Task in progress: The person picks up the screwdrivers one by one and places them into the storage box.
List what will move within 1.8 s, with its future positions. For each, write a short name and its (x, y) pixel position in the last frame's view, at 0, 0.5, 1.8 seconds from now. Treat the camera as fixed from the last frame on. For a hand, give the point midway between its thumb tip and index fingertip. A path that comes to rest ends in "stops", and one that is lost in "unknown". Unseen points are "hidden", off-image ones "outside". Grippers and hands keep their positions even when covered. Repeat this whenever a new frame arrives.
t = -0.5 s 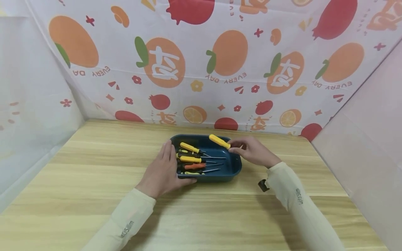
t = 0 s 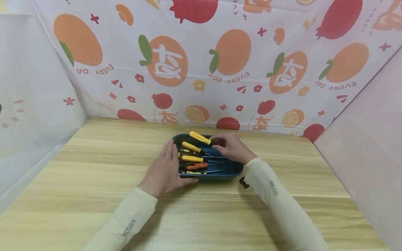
yellow-handled screwdriver: (204, 139) (197, 149) (198, 150)
right hand: (200, 145) (194, 154) (196, 154)

